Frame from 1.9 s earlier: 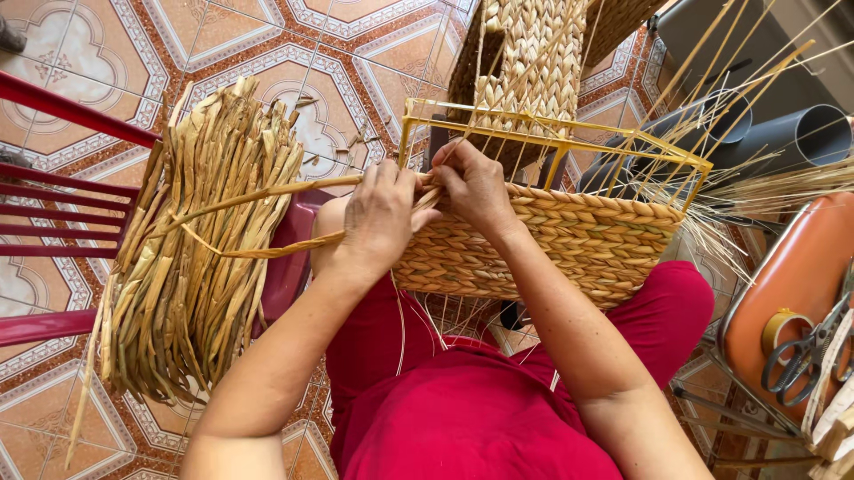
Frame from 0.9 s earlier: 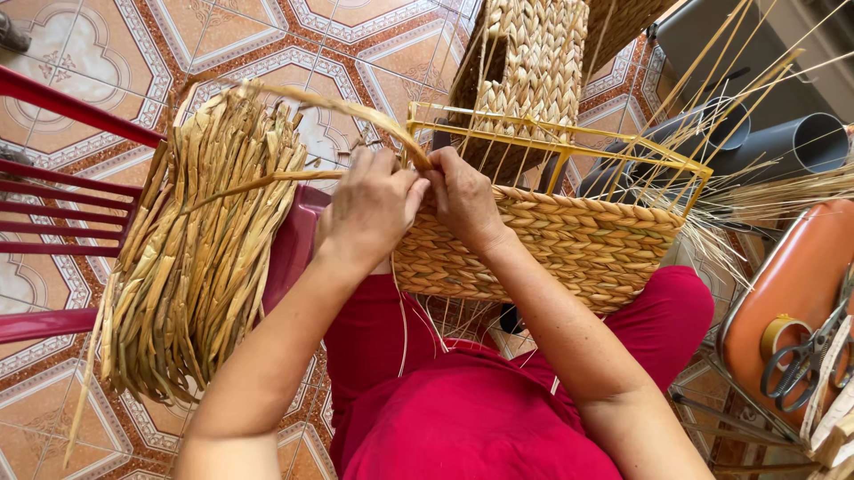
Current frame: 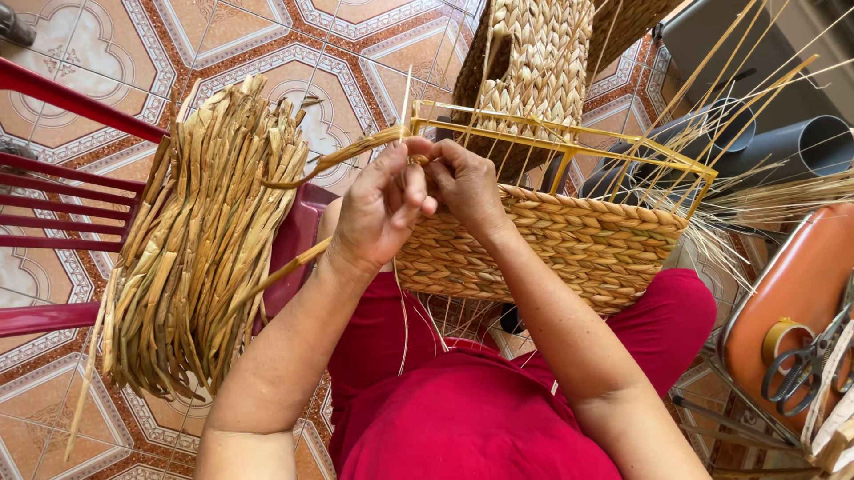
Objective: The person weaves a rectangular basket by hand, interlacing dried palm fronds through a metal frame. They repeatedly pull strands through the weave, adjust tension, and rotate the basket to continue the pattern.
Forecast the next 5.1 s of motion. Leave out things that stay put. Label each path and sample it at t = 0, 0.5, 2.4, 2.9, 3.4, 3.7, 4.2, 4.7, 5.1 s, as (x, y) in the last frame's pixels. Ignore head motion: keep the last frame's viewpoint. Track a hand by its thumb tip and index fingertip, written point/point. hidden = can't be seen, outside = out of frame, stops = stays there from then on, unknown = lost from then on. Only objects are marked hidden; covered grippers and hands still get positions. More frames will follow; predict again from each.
dried palm frond strand: (287, 269) (401, 196) (338, 234) (287, 266) (266, 219) (403, 177) (385, 143) (307, 114) (340, 82)
dried palm frond strand: (334, 157) (391, 165) (350, 184) (305, 227) (338, 209) (358, 198) (391, 180) (311, 216) (316, 197)
left hand: (394, 149)/(425, 150) (412, 176)/(387, 109) (104, 78)/(119, 46) (410, 228)/(407, 172) (395, 193)/(389, 186) (386, 170)/(380, 177) (374, 150)/(370, 147) (414, 167)/(409, 150) (385, 164)/(381, 172)
right hand: (434, 162)/(430, 160) (425, 172)/(425, 160) (427, 164)/(431, 164) (430, 157)/(434, 155) (408, 193)/(411, 170) (413, 178)/(415, 173) (421, 170)/(423, 166) (428, 171)/(429, 160) (434, 165)/(435, 156)

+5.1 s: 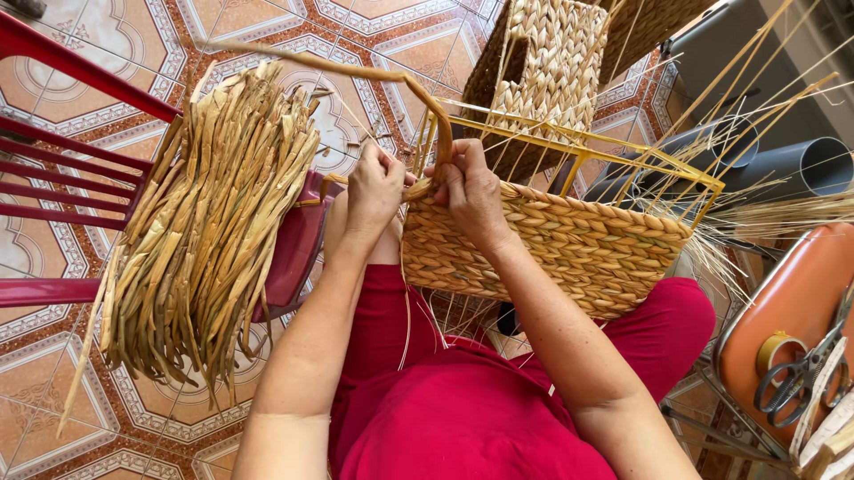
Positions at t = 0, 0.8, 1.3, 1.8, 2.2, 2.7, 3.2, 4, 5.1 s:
dried palm frond strand: (360, 71) (446, 114) (373, 143) (328, 139) (276, 124) (344, 63) (285, 118) (332, 114) (250, 140)
dried palm frond strand: (327, 184) (312, 205) (372, 184) (356, 182) (344, 172) (349, 155) (348, 181) (361, 162) (511, 201)
left hand: (396, 156)/(392, 164) (411, 131)/(424, 144) (347, 100)/(356, 104) (410, 204)/(409, 221) (409, 181)/(416, 183) (403, 163)/(401, 160) (416, 156)/(420, 152) (422, 153)/(437, 155) (430, 159)/(426, 148)
right hand: (446, 160)/(448, 151) (424, 153)/(426, 155) (460, 159)/(451, 150) (406, 169)/(422, 158) (391, 153)/(402, 144) (398, 138)/(406, 136) (414, 139)/(415, 125) (440, 150)/(446, 134) (516, 211)/(500, 204)

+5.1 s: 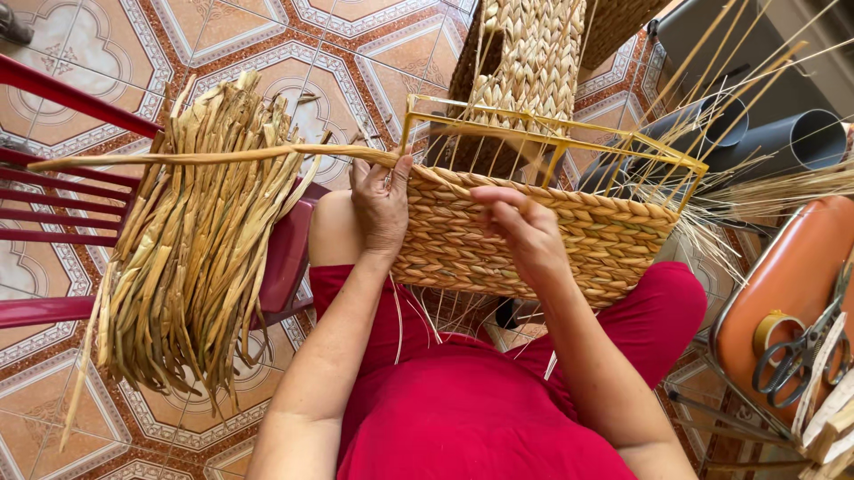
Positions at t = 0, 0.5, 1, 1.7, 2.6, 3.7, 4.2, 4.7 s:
dried palm frond strand: (227, 156) (509, 251) (493, 105) (448, 188) (511, 216) (478, 239) (480, 223) (537, 139)
dried palm frond strand: (494, 197) (409, 282) (427, 275) (427, 272) (529, 157) (503, 188) (555, 145) (463, 182)
left hand: (410, 161)/(406, 150) (412, 169)/(414, 163) (410, 152)/(411, 153) (424, 159)/(434, 155) (430, 167)/(434, 167) (443, 170)/(450, 163) (439, 160)/(435, 140) (454, 157)/(443, 150)
right hand: (499, 207)/(483, 201) (458, 287)/(439, 279) (437, 143)/(432, 143) (444, 198)/(464, 184) (580, 145)/(552, 167) (501, 198)/(512, 174) (485, 222)/(491, 210) (491, 180)/(485, 168)

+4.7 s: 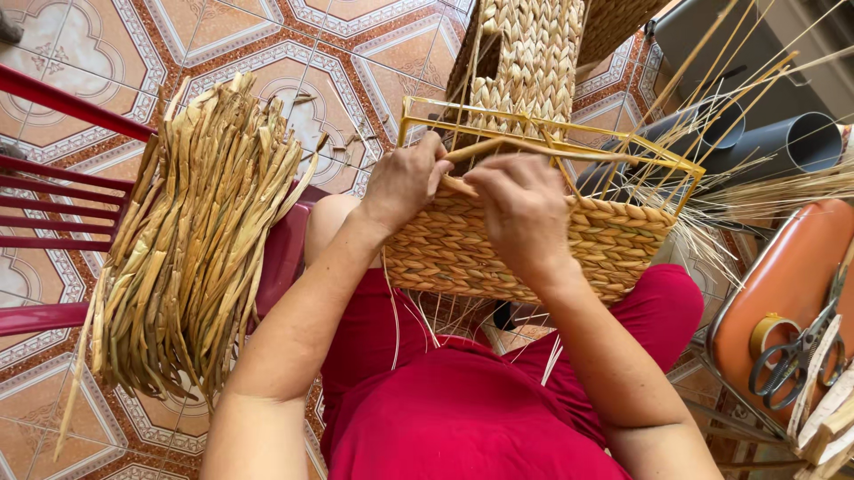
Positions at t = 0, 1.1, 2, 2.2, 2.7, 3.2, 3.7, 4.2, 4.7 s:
dried palm frond strand: (534, 145) (480, 196) (510, 194) (513, 178) (506, 178) (514, 226) (506, 216) (508, 198) (518, 100)
dried palm frond strand: (460, 187) (469, 232) (520, 146) (473, 186) (494, 207) (532, 253) (525, 208) (542, 276) (486, 188)
left hand: (451, 161)/(441, 155) (453, 161)/(456, 171) (465, 165)/(451, 160) (457, 168)/(453, 163) (471, 166)/(462, 164) (474, 151)/(473, 163) (475, 158)/(476, 167) (476, 191)/(479, 182) (472, 162)/(469, 164)
right hand: (488, 185)/(482, 173) (496, 210)/(503, 200) (532, 187)/(533, 178) (484, 179)/(476, 159) (572, 187)/(547, 168) (563, 207)/(571, 202) (537, 210)/(541, 210) (529, 204)/(532, 203) (507, 159)/(504, 154)

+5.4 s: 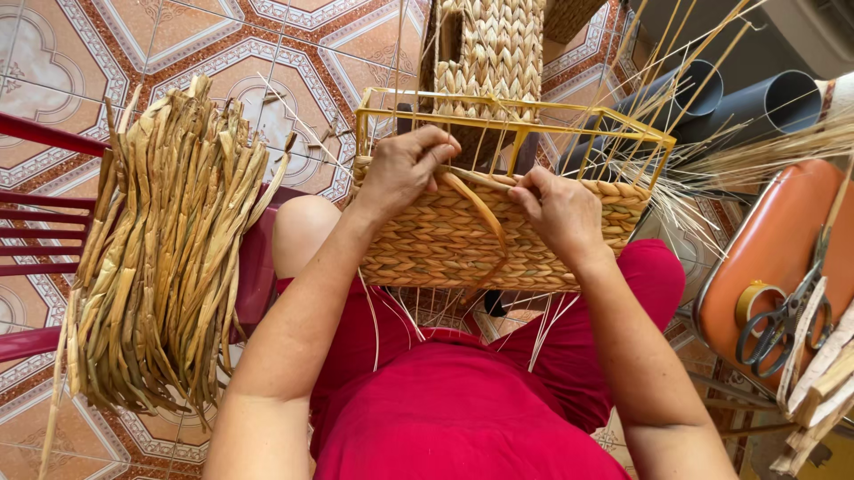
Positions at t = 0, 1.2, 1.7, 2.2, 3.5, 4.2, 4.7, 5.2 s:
dried palm frond strand: (487, 183) (493, 200) (514, 226) (508, 214) (527, 180) (471, 145) (467, 251) (508, 193)
dried palm frond strand: (494, 224) (547, 135) (511, 180) (529, 197) (505, 232) (516, 199) (529, 173) (504, 139)
left hand: (454, 149)/(458, 148) (465, 160)/(465, 160) (479, 175)/(485, 169) (455, 140)/(455, 138) (493, 173)/(499, 172) (475, 152)/(477, 136) (510, 199)/(505, 190) (498, 169)/(493, 155)
right hand: (511, 191)/(527, 189) (571, 142)/(565, 141) (517, 194)/(524, 162) (585, 209)/(597, 189) (541, 186)/(554, 177) (545, 218)/(543, 206) (544, 154)/(552, 148) (529, 161)/(528, 138)

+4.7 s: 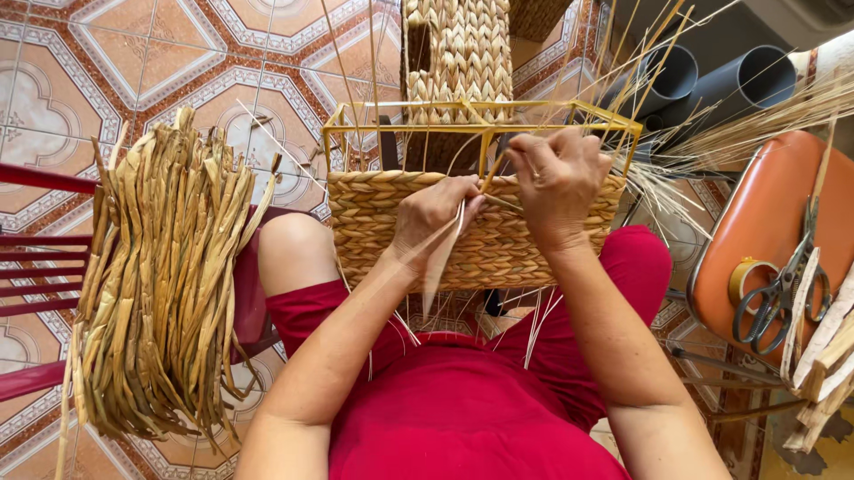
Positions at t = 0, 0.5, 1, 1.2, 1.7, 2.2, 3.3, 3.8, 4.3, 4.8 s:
dried palm frond strand: (443, 253) (481, 192) (494, 196) (495, 198) (503, 204) (519, 198) (519, 179) hidden hidden hidden
dried palm frond strand: (496, 171) (471, 140) (504, 155) (505, 167) (527, 190) (503, 179) (519, 189) hidden hidden hidden
left hand: (480, 198)/(474, 189) (468, 170)/(462, 157) (463, 159)/(469, 158) (458, 162)/(459, 158) (460, 165)/(462, 158) (476, 181)/(485, 171) (491, 153)/(500, 150) (364, 185)/(363, 165) (330, 245)/(310, 207) (334, 252)/(311, 216)
right hand: (508, 151)/(516, 144) (498, 159)/(494, 137) (528, 122)/(521, 123) (545, 135)/(536, 136) (580, 177)/(574, 175) (537, 194)/(528, 167) (541, 159)/(539, 158) (605, 179)/(605, 171) (585, 221)/(618, 183) (579, 225)/(616, 185)

